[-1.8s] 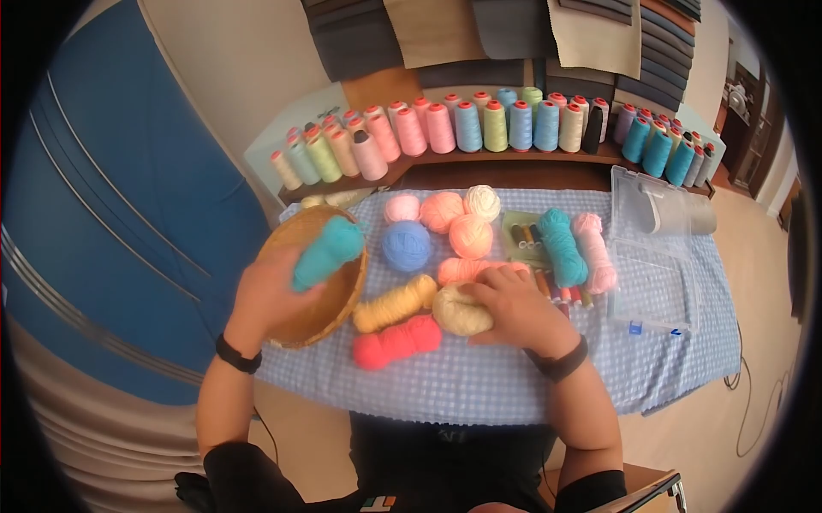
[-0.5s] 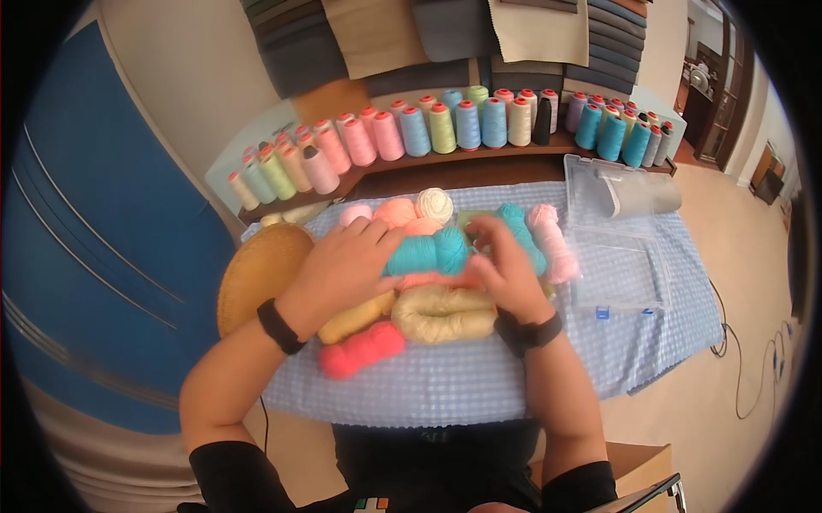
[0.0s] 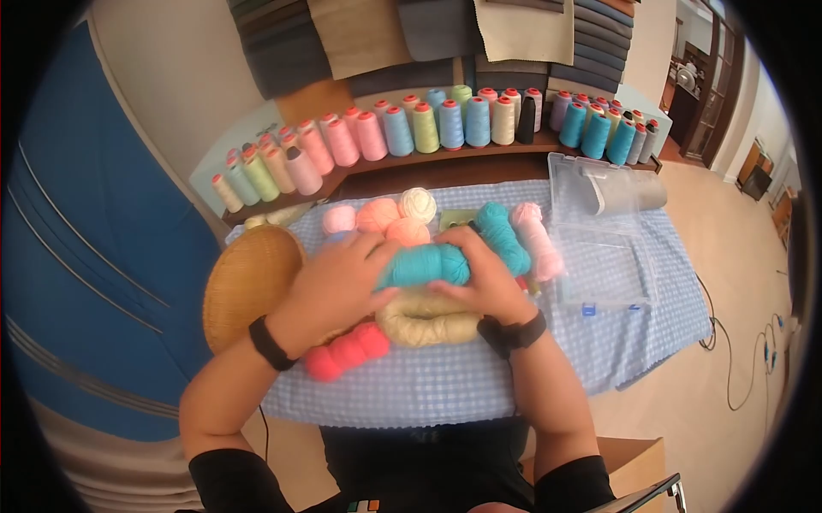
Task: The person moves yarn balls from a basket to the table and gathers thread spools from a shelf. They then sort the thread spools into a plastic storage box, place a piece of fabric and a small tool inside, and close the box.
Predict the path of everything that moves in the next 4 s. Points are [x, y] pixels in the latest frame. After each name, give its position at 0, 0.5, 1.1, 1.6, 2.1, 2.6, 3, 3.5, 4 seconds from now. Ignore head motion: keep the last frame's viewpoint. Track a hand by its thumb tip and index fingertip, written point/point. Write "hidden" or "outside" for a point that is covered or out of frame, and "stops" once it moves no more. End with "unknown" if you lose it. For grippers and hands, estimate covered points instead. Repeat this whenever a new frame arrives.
teal yarn skein: [424, 267] [470, 220] [465, 236] [460, 237] stops
left hand: [391, 295]/[395, 246] [406, 403]/[416, 372] [385, 405]/[384, 386] [390, 398]/[387, 376] [391, 397]/[387, 378] [391, 397]/[389, 379] [393, 397]/[388, 380] [392, 400]/[386, 384] [394, 404]/[387, 388]
right hand: [432, 287]/[439, 238] [470, 239]/[491, 211] [465, 256]/[479, 219] [457, 257]/[470, 221] [462, 252]/[470, 231] [477, 244]/[475, 234] [487, 240]/[485, 232] [441, 244]/[437, 238] [551, 257]/[553, 249]

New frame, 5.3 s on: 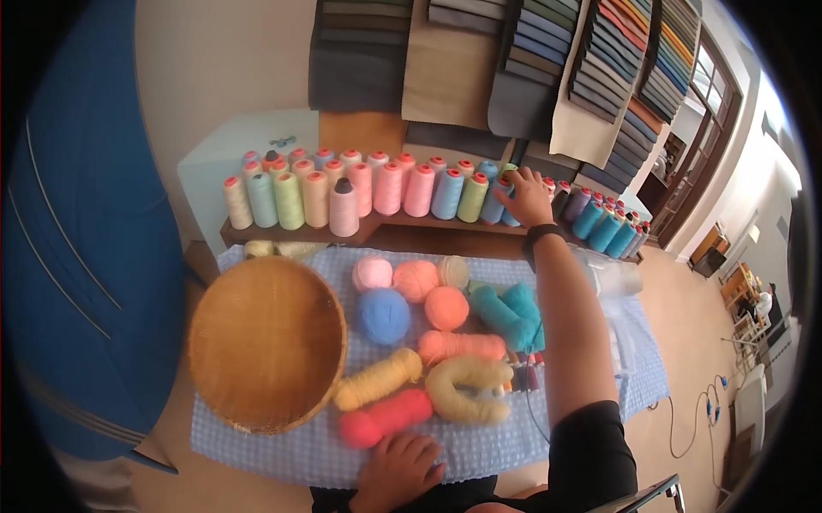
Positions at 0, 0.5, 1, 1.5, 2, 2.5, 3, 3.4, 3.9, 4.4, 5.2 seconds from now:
periwinkle blue thread spool: [495, 201] [497, 204] [570, 254] [604, 327] [555, 376] [524, 391] stops
light blue thread spool: [512, 213] [513, 218] [587, 275] [616, 335] [576, 382] [547, 395] [547, 396] [548, 383] stops
right hand: [497, 192]/[506, 178] [492, 198]/[510, 187] [574, 250]/[585, 228] [607, 319]/[614, 302] [561, 372]/[561, 349] [528, 387]/[524, 364] [531, 374]/[534, 357] [542, 347]/[547, 330] [534, 211]/[536, 183] [531, 191]/[534, 168] [523, 198]/[531, 183]

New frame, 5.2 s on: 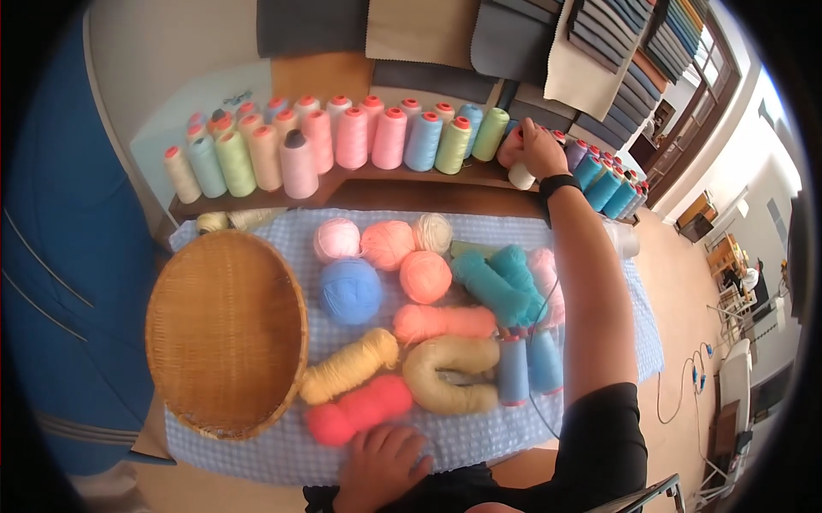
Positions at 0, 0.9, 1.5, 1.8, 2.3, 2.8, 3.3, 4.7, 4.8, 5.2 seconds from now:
salmon pink thread spool: [511, 147] [582, 244] [495, 212] [490, 207] [476, 217] [474, 223] [483, 220] [417, 311] stops
cream thread spool: [523, 173] [603, 278] [520, 237] [511, 229] [498, 235] [493, 239] [498, 241] [458, 331] stops
right hand: [512, 147]/[522, 131] [591, 249]/[594, 214] [499, 216]/[497, 188] [496, 211]/[495, 181] [481, 217]/[484, 191] [486, 213]/[490, 208] [496, 215]/[503, 205] [452, 281]/[458, 249] [455, 230]/[462, 201] [427, 143]/[436, 110]

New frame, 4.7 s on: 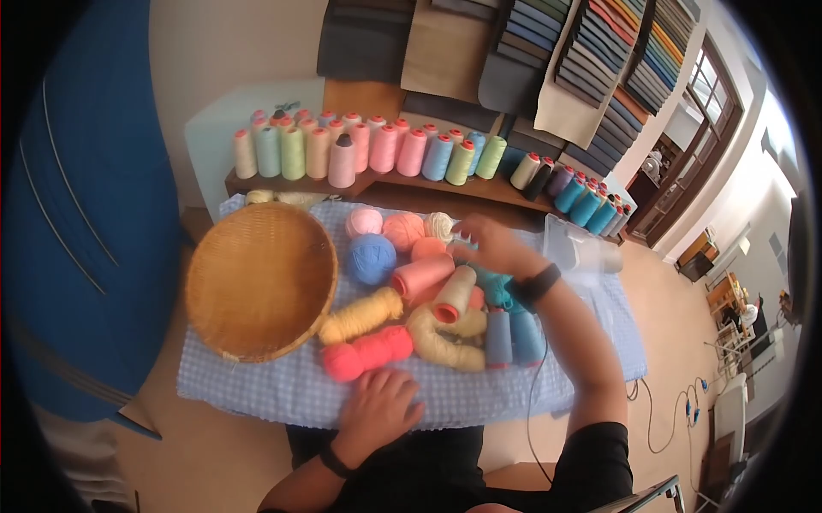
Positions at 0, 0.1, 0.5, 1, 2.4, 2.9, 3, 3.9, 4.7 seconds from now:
light blue thread spool: [437, 158] [437, 158] [437, 158] [437, 161] [520, 216] [494, 294] [487, 296] stops
light green thread spool: [460, 163] [460, 163] [460, 163] [455, 174] [547, 242] [524, 307] [518, 307] [516, 268] [516, 268]
right hand: [452, 251]/[457, 233] [456, 214]/[462, 197] [440, 157]/[449, 133] [434, 153]/[444, 137] [522, 210]/[537, 191] [495, 286]/[494, 266] [486, 290]/[485, 269] [492, 243]/[496, 238] [423, 141]/[436, 129]

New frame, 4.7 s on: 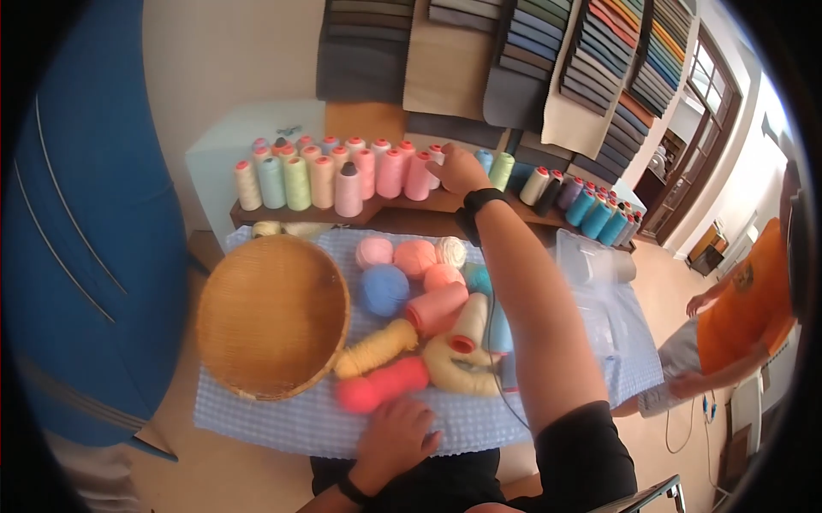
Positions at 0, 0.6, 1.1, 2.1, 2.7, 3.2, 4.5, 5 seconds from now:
pink thread spool: [419, 177] [421, 179] [551, 214] [560, 309] hidden hidden [554, 302] [554, 302]
pink thread spool: [389, 173] [389, 173] [389, 173] [389, 173] [389, 173] [384, 184] [482, 225] [494, 305]
coral pink thread spool: [363, 173] [363, 173] [363, 173] [363, 173] [363, 173] [365, 172] [453, 199] [462, 286]
right hand: [429, 165]/[442, 150] [417, 165]/[434, 155] [546, 195]/[554, 181] [541, 281]/[548, 274] [458, 190]/[462, 169] [375, 171]/[368, 147] [466, 200]/[465, 165] [475, 286]/[469, 245]

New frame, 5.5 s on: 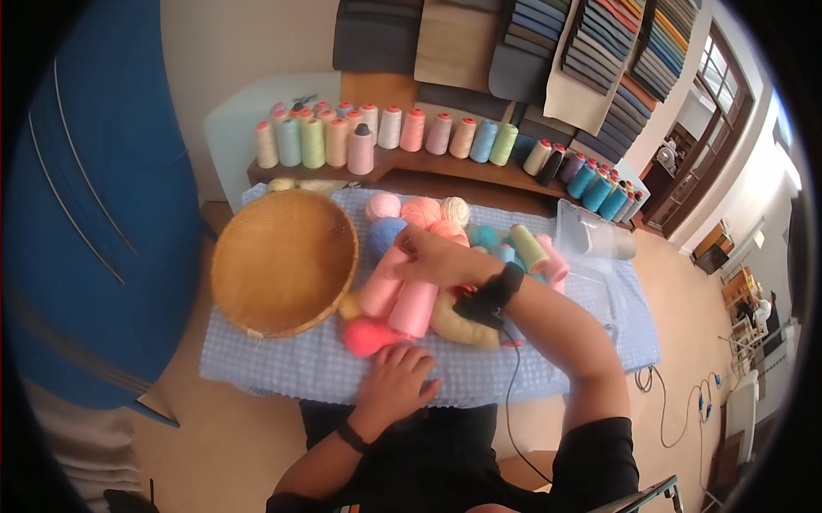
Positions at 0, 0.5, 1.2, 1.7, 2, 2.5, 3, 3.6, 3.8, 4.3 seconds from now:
pink thread spool: [414, 305] [441, 326] [446, 210] [434, 218] stops
coral pink thread spool: [385, 281] [385, 300] stops
pale pink thread spool with dark tip: [361, 150] [361, 150] [361, 150] [361, 150] [361, 150] [361, 150] [358, 159] [359, 163] [359, 166] [434, 171]
peach thread spool: [337, 142] [337, 142] [337, 142] [337, 142] [337, 142] [337, 142] [337, 142] [336, 145] [338, 148] [409, 134]
right hand: [390, 275]/[401, 245] [408, 295]/[420, 282] [442, 178]/[447, 176] [430, 200]/[431, 199] [427, 180]/[440, 185] [353, 142]/[359, 115] [336, 143]/[342, 118] [332, 144]/[344, 122] [332, 151]/[345, 126] [406, 141]/[428, 103]

